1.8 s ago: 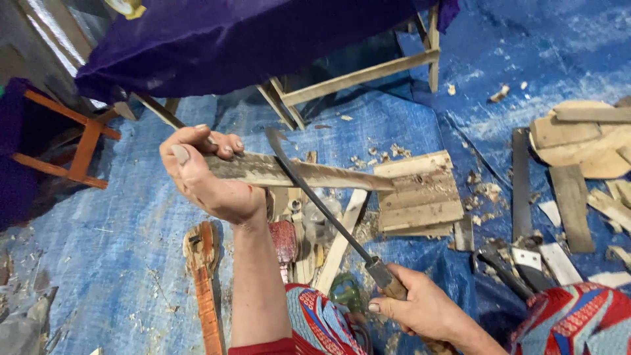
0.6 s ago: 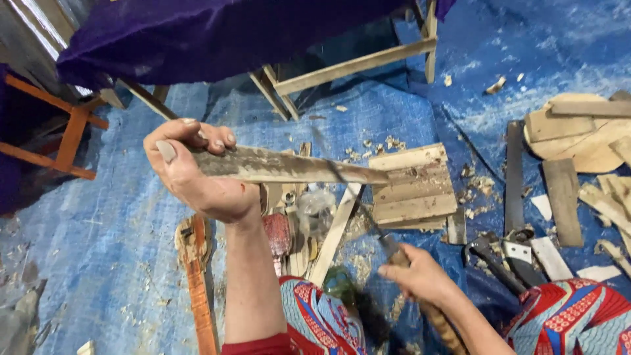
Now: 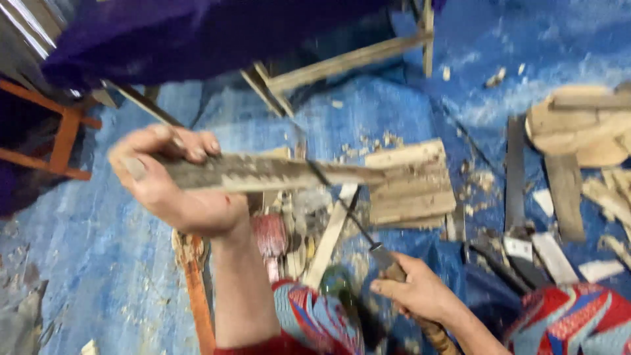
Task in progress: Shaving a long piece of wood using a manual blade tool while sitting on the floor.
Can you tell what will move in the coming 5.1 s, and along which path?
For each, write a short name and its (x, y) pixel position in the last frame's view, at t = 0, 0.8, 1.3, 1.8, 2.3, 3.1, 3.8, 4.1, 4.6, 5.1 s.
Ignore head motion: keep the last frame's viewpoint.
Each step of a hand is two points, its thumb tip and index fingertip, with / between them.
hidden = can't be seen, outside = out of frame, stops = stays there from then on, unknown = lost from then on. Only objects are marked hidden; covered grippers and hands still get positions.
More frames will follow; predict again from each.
long wooden slat: (266, 174) (265, 178) (256, 174) (265, 176) (262, 168) (296, 173) (295, 142) (292, 141) (300, 134) (312, 149)
hooked machete with wooden handle: (380, 252) (382, 264) (388, 244) (406, 251) (402, 230) (393, 256) (397, 226) (383, 228) (394, 217) (420, 228)
left hand: (142, 169)/(161, 150) (145, 160)/(165, 146) (130, 162)/(149, 147) (152, 150)/(164, 138) (167, 163)/(170, 121) (242, 140)/(214, 125) (226, 82)/(209, 85) (215, 73)/(201, 77) (221, 63)/(207, 70) (232, 65)/(219, 68)
right hand: (378, 292)/(378, 277) (380, 297)/(383, 283) (380, 277)/(390, 276) (392, 261)/(400, 263) (400, 249)/(409, 261) (393, 286)/(393, 283) (392, 243)/(397, 248) (378, 253)/(382, 254) (387, 242)/(390, 244) (418, 244)/(419, 249)

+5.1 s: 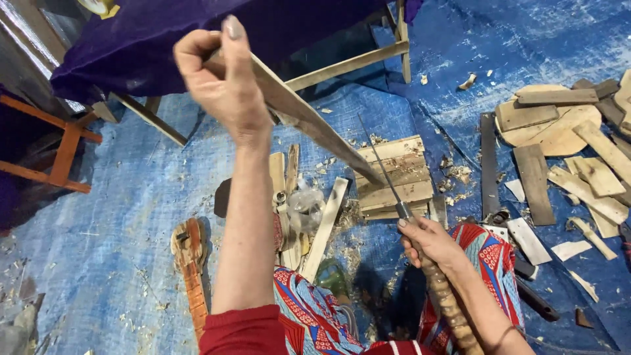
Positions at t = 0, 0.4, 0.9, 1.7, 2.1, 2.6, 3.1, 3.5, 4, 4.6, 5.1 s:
long wooden slat: (298, 114) (305, 110) (316, 105) (320, 114) (317, 106) (314, 105) (318, 99) (318, 95) (324, 91) (318, 104) (294, 108)
hooked machete with wooden handle: (403, 211) (415, 208) (409, 212) (396, 218) (388, 218) (390, 229) (394, 222) (396, 230) (400, 228) (406, 222) (418, 224)
left hand: (230, 35)/(218, 40) (272, 28)/outside (254, 38)/(232, 24) (262, 67)/(244, 56) (262, 61)/(242, 52) (273, 53)/(248, 43) (277, 45)/(251, 36) (282, 39)/(257, 26) (288, 41)/(264, 28) (285, 42)/(259, 33) (263, 61)/(234, 41)
right hand: (401, 226)/(402, 231) (413, 222)/(416, 231) (399, 237)/(404, 238) (386, 246)/(388, 242) (381, 253)/(382, 247) (385, 263)/(387, 256) (387, 252)/(389, 247) (389, 258)/(390, 254) (395, 266)/(396, 259) (397, 248)/(402, 250) (410, 245)/(416, 239)

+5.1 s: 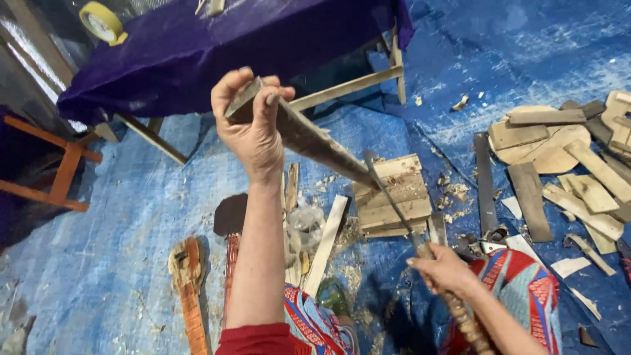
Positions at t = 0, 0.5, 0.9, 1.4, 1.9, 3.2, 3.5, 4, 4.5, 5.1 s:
long wooden slat: (304, 137) (290, 152) (281, 154) (279, 150) (273, 150) (266, 137) (260, 125) (229, 163) (204, 188) (205, 185)
hooked machete with wooden handle: (417, 242) (399, 248) (397, 244) (391, 252) (387, 243) (404, 241) (448, 244) (465, 252) hidden hidden
left hand: (276, 96)/(249, 78) (280, 128)/(262, 116) (273, 132)/(259, 126) (271, 130)/(259, 123) (262, 125)/(251, 123) (323, 134)/(312, 133) (314, 134)/(307, 128) (213, 140)/(226, 141) (155, 172)/(168, 166) (174, 166)/(188, 164)
right hand: (410, 263)/(416, 257) (394, 266)/(399, 264) (393, 264)/(398, 263) (385, 271)/(390, 268) (384, 265)/(386, 262) (399, 257)/(405, 259) (439, 262)/(455, 259) (461, 266)/(474, 257) (436, 210)/(445, 216) (430, 211)/(441, 212)

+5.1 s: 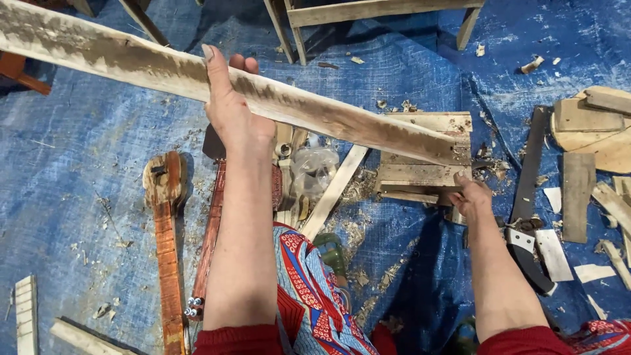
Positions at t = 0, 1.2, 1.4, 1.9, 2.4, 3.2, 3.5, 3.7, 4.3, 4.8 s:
long wooden slat: (242, 92) (250, 81) (259, 80) (270, 66) (290, 67) (296, 51) (296, 64) (298, 61) (302, 47) (279, 64)
hooked machete with wooden handle: hidden (482, 226) (482, 226) (482, 226) (483, 222) (486, 215) (419, 202) (414, 199) (420, 197) (407, 197)
square wooden block of planks: (424, 157) (424, 153) (419, 155) (410, 165) stops
left hand: (207, 53)/(221, 57) (231, 48)/(239, 53) (240, 45)/(251, 51) (264, 32)/(274, 41) (248, 34)/(257, 14) (325, 44)/(316, 32) (300, 33)/(295, 34) (302, 37)/(302, 45) (310, 19)/(318, 42) (289, 50)/(287, 41)
right hand: (459, 176)/(468, 179) (410, 176)/(405, 179) (405, 182)/(403, 183) (408, 177)/(407, 180) (527, 151)/(496, 143) (475, 230)/(480, 227) (415, 230)/(417, 224) (410, 228)/(412, 220) (414, 225)/(418, 220) (405, 234)/(405, 224)

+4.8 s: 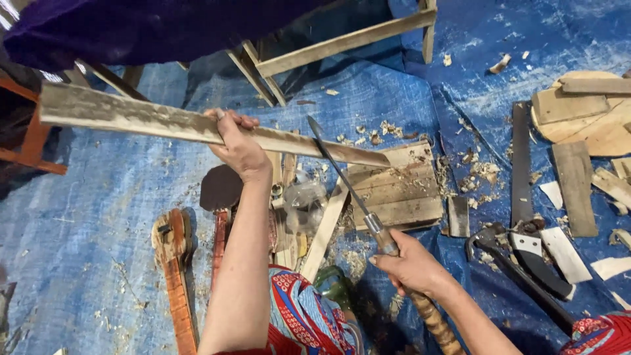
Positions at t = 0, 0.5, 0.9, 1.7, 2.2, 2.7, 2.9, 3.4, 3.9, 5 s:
long wooden slat: (217, 128) (214, 124) (217, 122) (227, 120) (232, 124) (232, 125) (227, 122) (227, 123) (225, 125) (222, 121)
hooked machete with wooden handle: (375, 225) (371, 225) (371, 230) (384, 226) (389, 225) (382, 231) (389, 227) (395, 224) (390, 227) (387, 220)
left hand: (223, 115)/(220, 107) (226, 110)/(226, 107) (237, 107)/(235, 103) (249, 103)/(247, 99) (250, 105)/(249, 101) (249, 104)/(249, 101) (247, 101)/(247, 100) (243, 103)/(244, 103) (242, 104)/(242, 103) (238, 103)/(235, 105)
right hand: (376, 263)/(377, 252) (373, 265)/(370, 251) (374, 269)/(374, 256) (380, 264)/(383, 252) (388, 258)/(392, 251) (382, 265)/(385, 256) (387, 261)/(391, 252) (394, 256)/(398, 250) (388, 257)/(394, 250) (386, 250)/(390, 246)

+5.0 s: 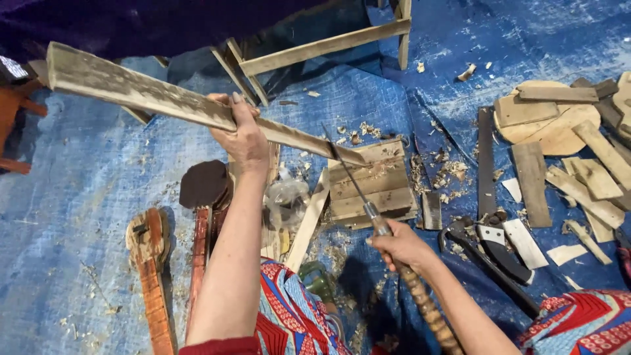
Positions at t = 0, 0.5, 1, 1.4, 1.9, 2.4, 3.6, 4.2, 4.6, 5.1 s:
long wooden slat: (217, 113) (200, 117) (188, 117) (171, 117) (165, 115) (186, 113) (217, 103) (207, 104) stops
hooked machete with wooden handle: (374, 214) (399, 213) (466, 215) (466, 215) (466, 215) (466, 215) (391, 209) (374, 212) (374, 210) (387, 211)
square wooden block of planks: (371, 181) (371, 181) (371, 181) (364, 179) (379, 180) (384, 182) stops
left hand: (234, 97)/(230, 99) (212, 100)/(212, 100) (172, 91)/(191, 105) (172, 100)/(183, 101) (165, 95)/(174, 93) (188, 94)/(203, 102) (226, 83)/(233, 90) (222, 86)/(228, 90) (226, 85)/(226, 85) (228, 85)/(226, 84)
right hand: (373, 244)/(376, 241) (392, 237)/(400, 231) (427, 208)/(447, 201) (397, 195)/(395, 199) (418, 202)/(412, 202) (420, 206)/(442, 213) (390, 243)/(397, 244) (381, 251)/(385, 247) (380, 252)/(384, 247) (388, 247)/(392, 244)

